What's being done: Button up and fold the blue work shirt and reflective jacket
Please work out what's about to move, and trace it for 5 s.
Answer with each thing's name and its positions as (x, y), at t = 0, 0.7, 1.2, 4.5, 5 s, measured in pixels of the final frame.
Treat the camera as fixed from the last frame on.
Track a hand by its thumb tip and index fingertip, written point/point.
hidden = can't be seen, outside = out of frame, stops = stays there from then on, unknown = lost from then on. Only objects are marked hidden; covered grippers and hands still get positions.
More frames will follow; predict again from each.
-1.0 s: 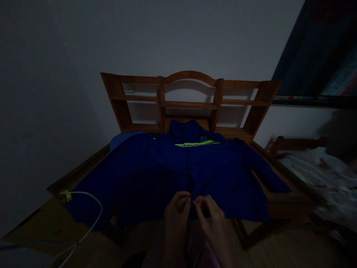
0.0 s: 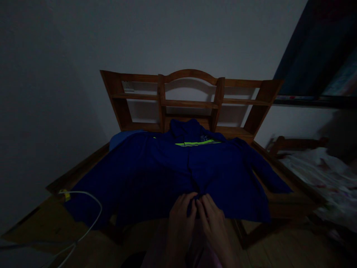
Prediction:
dark blue reflective jacket: (188, 172) (188, 173) (189, 173) (194, 177) (199, 184)
left hand: (192, 202)/(198, 195) (195, 204)/(198, 197) (193, 203)/(198, 204) (217, 134)/(217, 134) (225, 150)/(227, 141)
right hand: (201, 209)/(197, 200) (201, 206)/(199, 211) (206, 205)/(204, 212) unknown

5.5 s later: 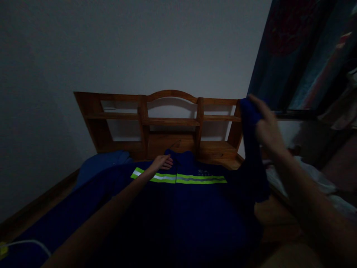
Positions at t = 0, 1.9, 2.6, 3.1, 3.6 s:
dark blue reflective jacket: (178, 212) (173, 225) (172, 219) (174, 206) (175, 207)
left hand: (170, 155)/(173, 162) (142, 178)/(146, 170) (128, 190)/(135, 176) (126, 185)/(132, 172) (127, 183)/(132, 173)
right hand: (237, 114)/(234, 101) (242, 209)/(228, 191) (230, 211)/(220, 196) (219, 174)/(217, 167) (223, 165)/(221, 159)

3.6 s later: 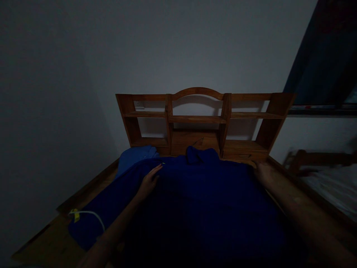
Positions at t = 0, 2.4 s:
left hand: (159, 176)/(163, 167) (161, 151)/(166, 143)
right hand: (255, 168)/(252, 161) (234, 187)/(235, 173)

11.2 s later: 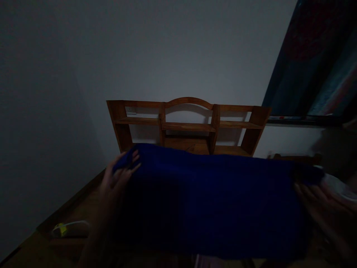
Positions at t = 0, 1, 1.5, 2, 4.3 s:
dark blue reflective jacket: (209, 203) (193, 188) (195, 198) (198, 194) hidden
left hand: (128, 169)/(126, 154) (125, 209)/(125, 202) (119, 210)/(119, 212) (195, 182)/(197, 174) unknown

